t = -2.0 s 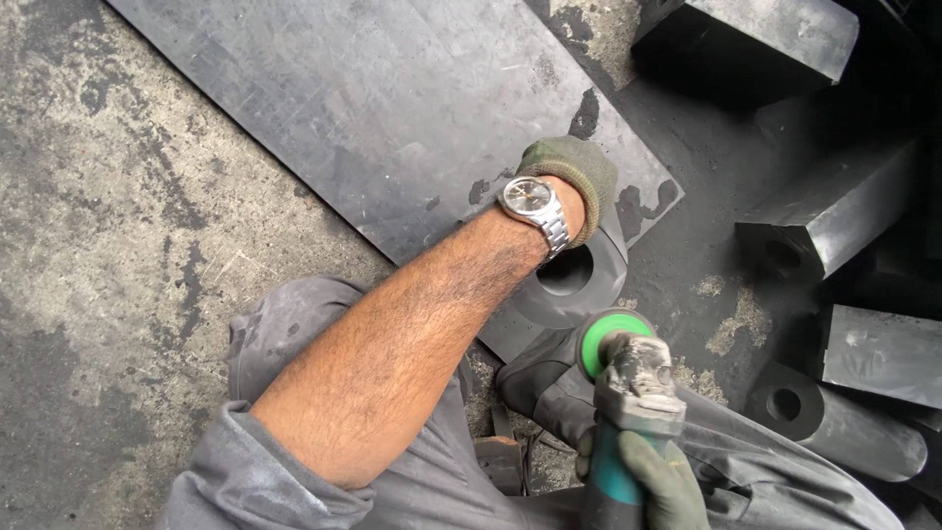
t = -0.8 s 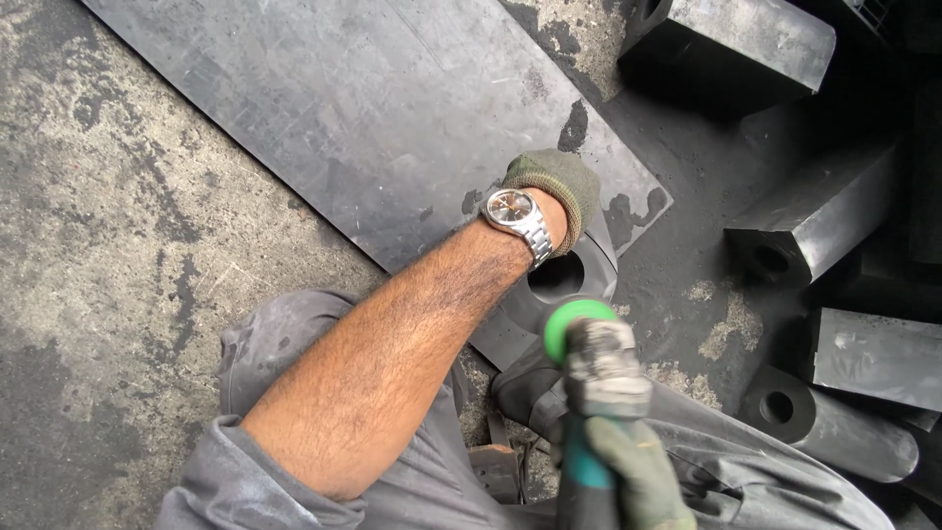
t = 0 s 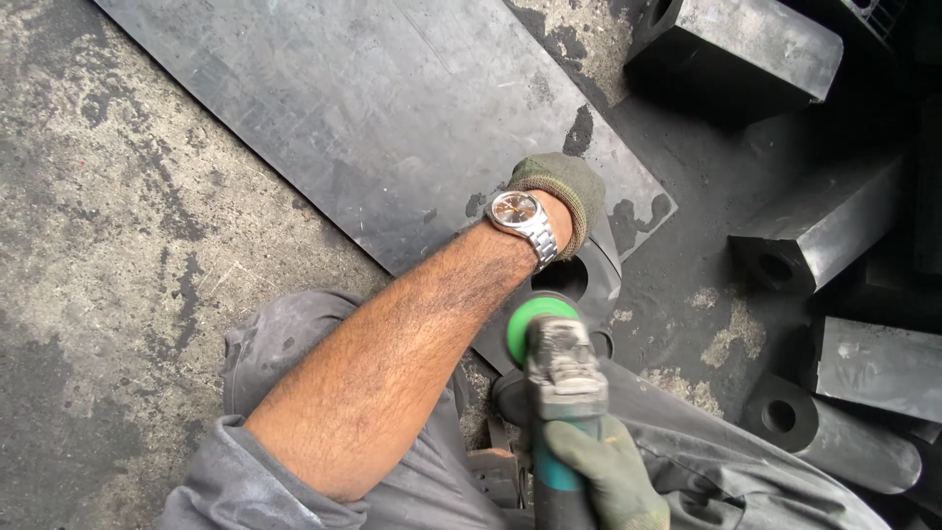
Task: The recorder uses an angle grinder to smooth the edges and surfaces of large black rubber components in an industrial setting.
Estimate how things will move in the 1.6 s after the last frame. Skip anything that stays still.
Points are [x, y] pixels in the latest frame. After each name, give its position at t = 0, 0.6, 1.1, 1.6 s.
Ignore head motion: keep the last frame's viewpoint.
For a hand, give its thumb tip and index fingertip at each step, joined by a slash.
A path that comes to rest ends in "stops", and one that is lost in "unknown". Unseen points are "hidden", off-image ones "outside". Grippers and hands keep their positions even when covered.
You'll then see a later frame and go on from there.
teal angle grinder with green disc: [565, 390] [578, 409] [606, 407] [584, 401]
right hand: [565, 429]/[546, 415] [579, 452]/[556, 430] [601, 451]/[576, 428] [575, 441]/[554, 418]

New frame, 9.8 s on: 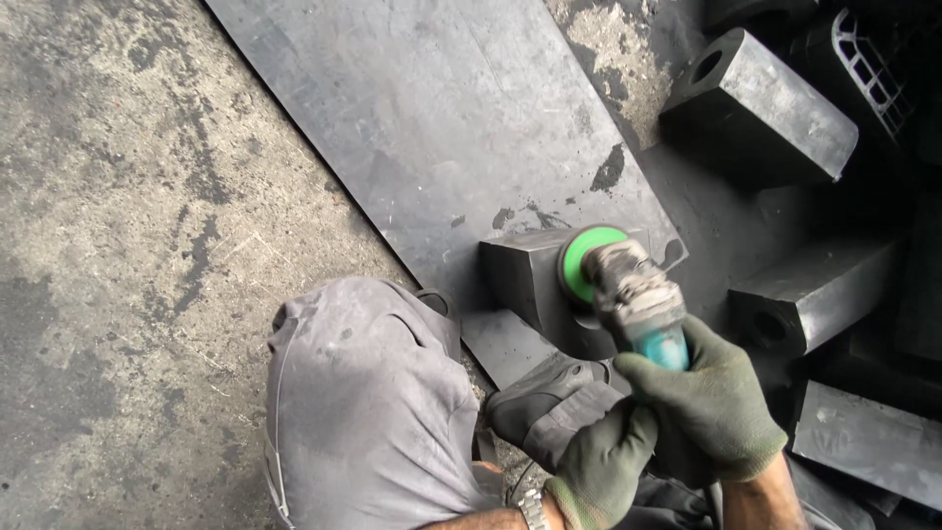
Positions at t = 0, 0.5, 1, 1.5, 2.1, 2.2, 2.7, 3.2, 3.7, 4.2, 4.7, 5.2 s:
teal angle grinder with green disc: [643, 306] [623, 311] [668, 287] [768, 405] [665, 422] [640, 426] [575, 440] [578, 432] [594, 424] [565, 430] [602, 405] [590, 403]
black rubber block with round hole: [545, 283] [545, 283] [545, 283] [545, 283] [581, 276] [573, 280] [531, 287] [539, 286] stops
right hand: [621, 366]/[625, 331] [609, 361]/[619, 330] [640, 344]/[645, 322] [723, 467]/[757, 419] [634, 500]/[687, 428] [610, 493]/[665, 424] [553, 499]/[614, 414] [550, 500]/[600, 419] [558, 486]/[613, 425] [549, 497]/[596, 418] [560, 476]/[615, 405] [569, 472]/[619, 407]

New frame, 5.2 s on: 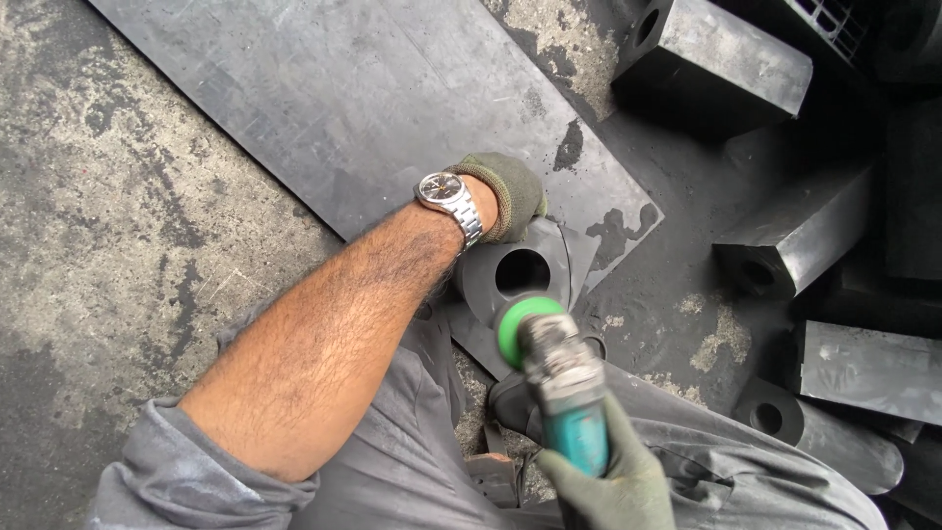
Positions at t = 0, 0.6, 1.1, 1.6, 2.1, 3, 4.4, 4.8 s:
teal angle grinder with green disc: [564, 380] [538, 390] [580, 382] [604, 409] [576, 417] [581, 398] [588, 421] [611, 369]
left hand: [511, 229]/[517, 220] [512, 215]/[511, 209] [510, 249]/[494, 212] [515, 253]/[577, 210] [524, 259]/[585, 227] [502, 252]/[534, 235] [504, 249]/[545, 228] [494, 249]/[551, 226]
right hand: [547, 448]/[596, 380] [517, 464]/[562, 372] [550, 459]/[597, 383] [579, 474]/[640, 409] [553, 479]/[607, 404] [566, 454]/[616, 384] [571, 487]/[620, 411] [585, 430]/[619, 379]

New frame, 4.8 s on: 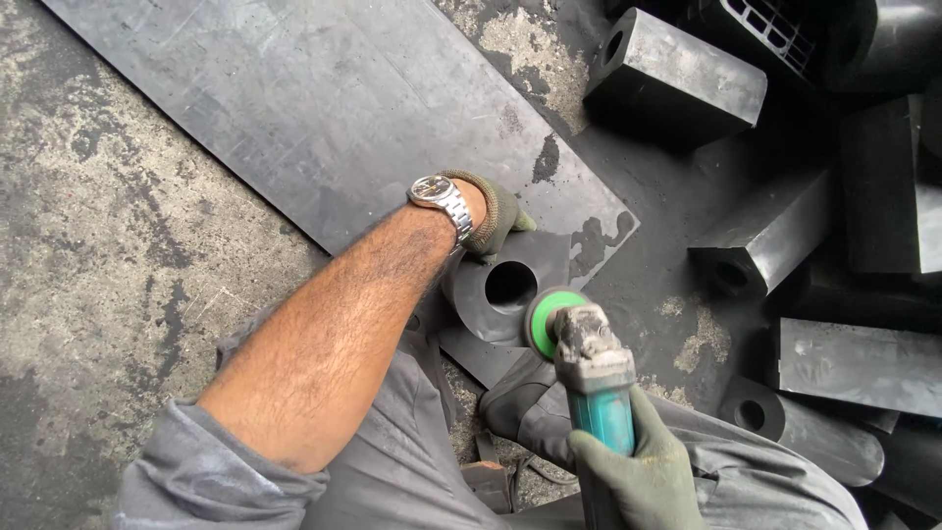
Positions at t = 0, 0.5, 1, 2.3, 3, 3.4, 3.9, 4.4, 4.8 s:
teal angle grinder with green disc: [595, 368] [598, 395] [586, 400] [579, 391] [605, 389] [577, 372] [556, 361] [568, 388] [569, 399]
left hand: [475, 256]/[531, 231] [482, 261]/[525, 231] [491, 259]/[498, 228] [497, 228]/[504, 217] [501, 220]/[506, 210] [498, 225]/[508, 215] [501, 222]/[524, 224] [500, 218]/[527, 222] [493, 216]/[522, 224]
right hand: [572, 430]/[603, 377] [581, 462]/[609, 404] [554, 462]/[596, 405] [546, 465]/[592, 394] [572, 457]/[625, 399] [547, 450]/[587, 377] [524, 437]/[563, 371] [541, 462]/[585, 386] [555, 465]/[601, 393]

